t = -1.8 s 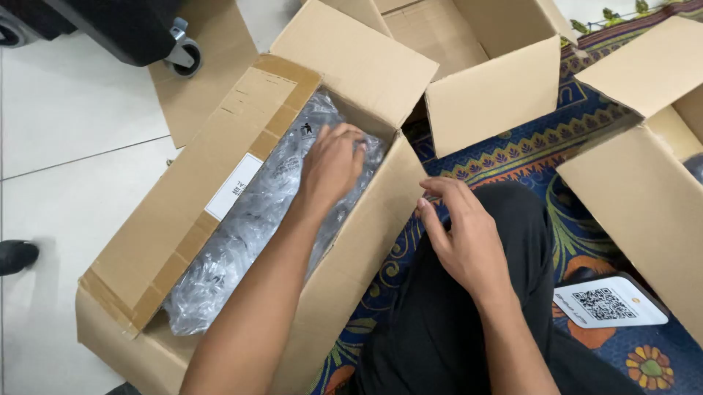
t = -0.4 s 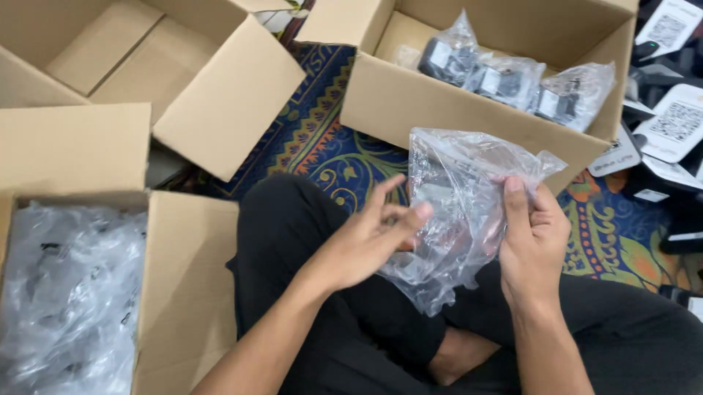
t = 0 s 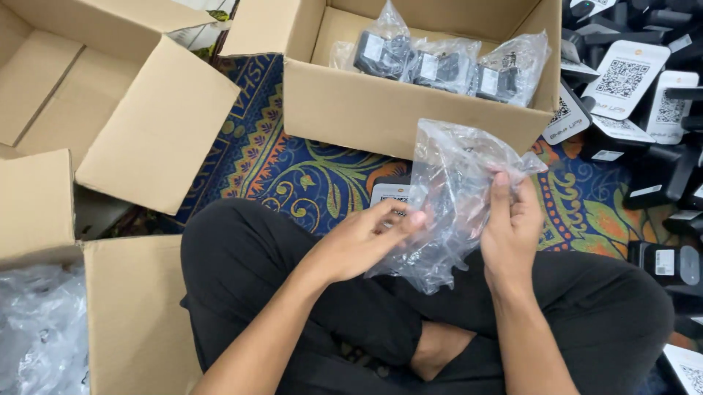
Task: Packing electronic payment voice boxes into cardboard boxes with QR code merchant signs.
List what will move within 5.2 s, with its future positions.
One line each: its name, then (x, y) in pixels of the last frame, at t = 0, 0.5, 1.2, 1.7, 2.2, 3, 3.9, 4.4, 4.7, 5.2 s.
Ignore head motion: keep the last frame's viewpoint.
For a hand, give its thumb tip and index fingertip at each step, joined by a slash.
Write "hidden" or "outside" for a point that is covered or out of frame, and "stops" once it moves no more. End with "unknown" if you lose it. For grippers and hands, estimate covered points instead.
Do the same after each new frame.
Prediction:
clear plastic bag: (453, 200) (451, 182) (451, 176) (409, 177) (404, 165) (411, 156) (397, 174) (399, 169) stops
black payment voice box with white QR sign: (395, 202) (395, 202) (395, 202) (395, 202) (395, 202) (395, 202) (396, 205) (394, 201) (404, 175) (409, 195)
left hand: (414, 220)/(412, 221) (390, 232)/(417, 196) (388, 222)/(396, 184) (378, 204)/(383, 187) (355, 193)/(360, 184) (365, 171)/(370, 144) (354, 215)/(354, 205) (356, 219)/(356, 217) (369, 193)/(371, 191) (372, 177)/(377, 177)
right hand: (502, 176)/(489, 166) (471, 188)/(464, 174) (482, 188)/(475, 172) (431, 210)/(446, 183) (468, 192)/(479, 178) (438, 177)/(450, 188) (429, 208)/(436, 212) (420, 213)/(413, 208) (436, 198)/(416, 199) (441, 191)/(419, 192)

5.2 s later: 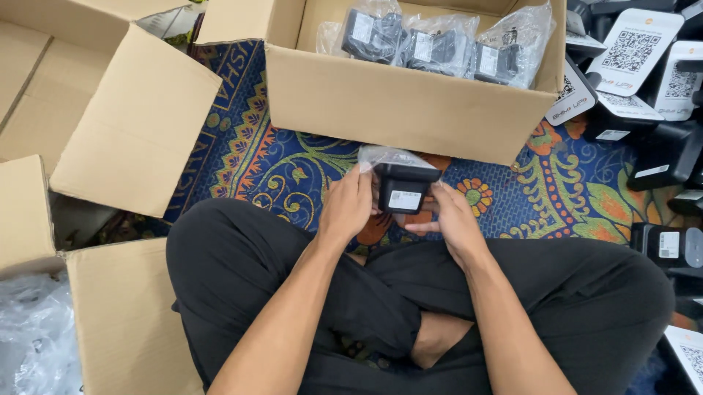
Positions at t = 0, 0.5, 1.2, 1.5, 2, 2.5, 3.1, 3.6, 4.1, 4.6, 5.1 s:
clear plastic bag: (393, 160) (382, 229) (383, 232) (385, 222) (385, 220) (384, 211) (388, 204) (390, 205) (397, 205) (398, 210) (394, 218)
black payment voice box with white QR sign: (404, 187) (392, 197) (391, 195) (392, 195) (393, 192) (393, 187) (395, 192) (395, 195) (399, 198) (404, 195) (396, 209)
left hand: (364, 170)/(370, 169) (369, 197)/(362, 209) (382, 196)/(375, 198) (372, 174)/(369, 190) (377, 188)/(367, 175) (382, 168)/(377, 164) (381, 155)/(377, 159) (371, 170)/(369, 167) (372, 177)/(375, 175) (375, 179)/(377, 181) (357, 203)/(363, 209)
right hand: (437, 181)/(414, 182) (422, 199)/(414, 209) (416, 197)/(412, 204) (423, 189)/(418, 203) (415, 199)/(424, 183) (422, 177)/(418, 179) (427, 165)/(421, 170) (421, 168)/(415, 170) (431, 159)/(422, 172) (441, 175)/(432, 181) (433, 203)/(441, 184)

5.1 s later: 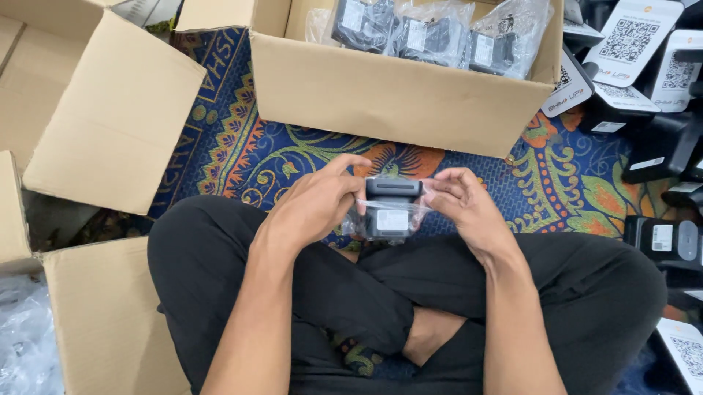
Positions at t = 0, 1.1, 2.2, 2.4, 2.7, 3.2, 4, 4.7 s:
clear plastic bag: (389, 216) (391, 182) (409, 194) (405, 198) (400, 197) (397, 195) (401, 191) (408, 203)
black payment voice box with white QR sign: (391, 207) (387, 187) (401, 177) (398, 182) (392, 182) (394, 177) (394, 176) (401, 190)
left hand: (351, 201)/(356, 207) (344, 194)/(350, 153) (411, 208)/(378, 224) (407, 222)/(390, 215) (405, 212)/(388, 209) (383, 183)/(363, 185) (402, 183)/(399, 161) (405, 196)/(412, 185)
right hand: (429, 199)/(437, 180) (453, 178)/(475, 186) (434, 176)/(443, 177) (427, 191)/(432, 193) (424, 197)/(431, 192) (403, 235)/(404, 213) (421, 194)/(433, 158) (461, 168)/(454, 162)

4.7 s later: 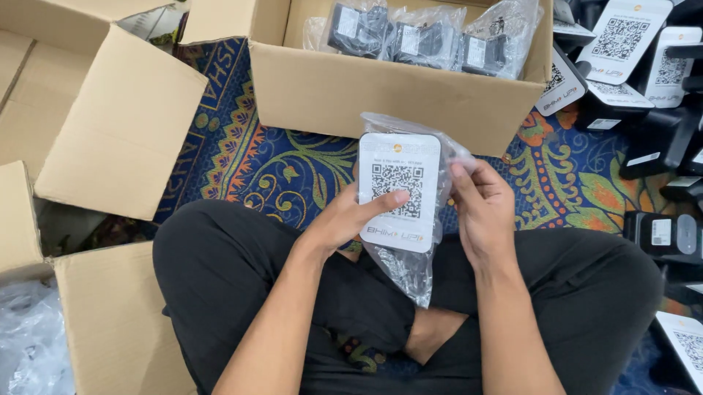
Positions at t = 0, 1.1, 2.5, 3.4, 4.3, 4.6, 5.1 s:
clear plastic bag: (406, 204) (424, 210) (437, 206) (433, 178) (435, 190) (442, 188) (428, 184)
black payment voice box with white QR sign: (399, 191) (415, 199) (438, 200) (433, 181) (443, 181) (452, 178) (430, 192)
left hand: (402, 197)/(410, 187) (410, 193)/(424, 203) (407, 187)/(430, 190) (418, 205)/(431, 203) (393, 217)/(395, 221) (381, 215)/(375, 205) (415, 250)/(418, 199)
right hand: (457, 169)/(450, 163) (486, 165)/(483, 167) (507, 155)/(504, 159) (461, 166)/(456, 151) (472, 168)/(466, 153) (482, 168)/(483, 148) (459, 181)/(476, 152)

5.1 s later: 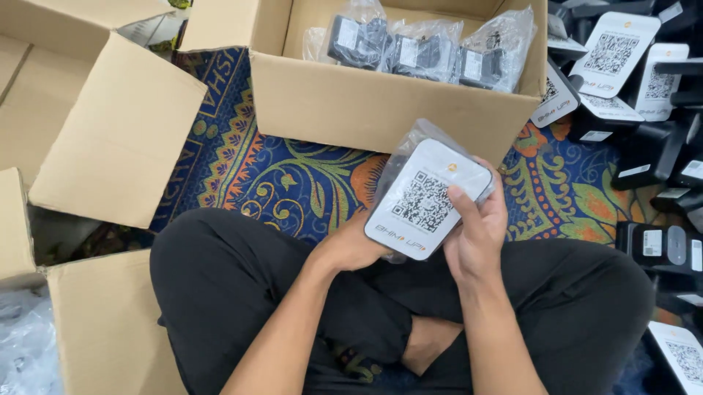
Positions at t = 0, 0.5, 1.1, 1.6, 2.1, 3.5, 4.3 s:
clear plastic bag: (424, 192) (421, 172) (427, 172) (414, 193) (397, 196) outside (313, 9)
black payment voice box with white QR sign: (426, 200) (424, 180) (431, 181) (411, 199) (395, 201) outside (312, 15)
left hand: (411, 257)/(413, 206) (388, 220)/(392, 213) (386, 235)/(383, 196) (383, 220)/(359, 158) (372, 233)/(359, 178) outside (269, 27)/(268, 18)
right hand: (455, 189)/(470, 162) (420, 204)/(416, 182) (413, 212)/(416, 187) (396, 226)/(405, 190) (393, 230)/(403, 189) outside (308, 4)/outside

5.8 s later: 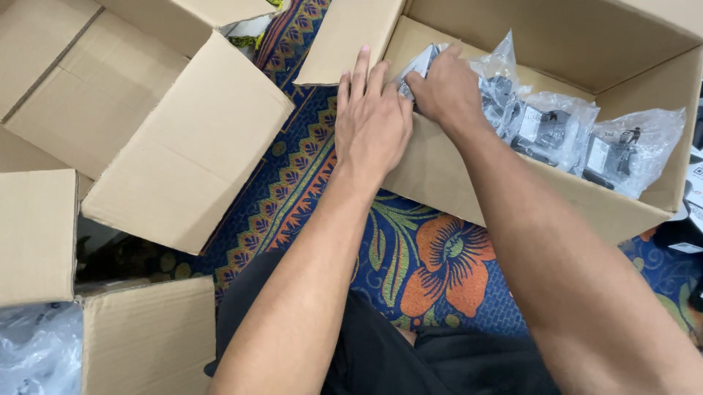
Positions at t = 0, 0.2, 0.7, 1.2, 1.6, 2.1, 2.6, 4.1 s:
clear plastic bag: (418, 69) (413, 88) (411, 91) (419, 92) (419, 92) (419, 92) (419, 92) hidden
black payment voice box with white QR sign: (418, 72) (413, 89) (411, 92) (420, 93) (420, 93) (420, 93) (420, 93) hidden
left hand: (404, 95)/(394, 86) (403, 96)/(392, 85) (403, 98)/(383, 78) (403, 101)/(386, 84) (442, 170)/(443, 121) (475, 252)/(454, 183) (469, 314)/(460, 258) (112, 353)/(52, 339)
right hand: (410, 74)/(445, 66) (415, 78)/(441, 58) (400, 106)/(410, 82) (485, 142)/(503, 96) (533, 250)/(557, 215) (512, 277)/(537, 238) (474, 311)/(486, 260) outside

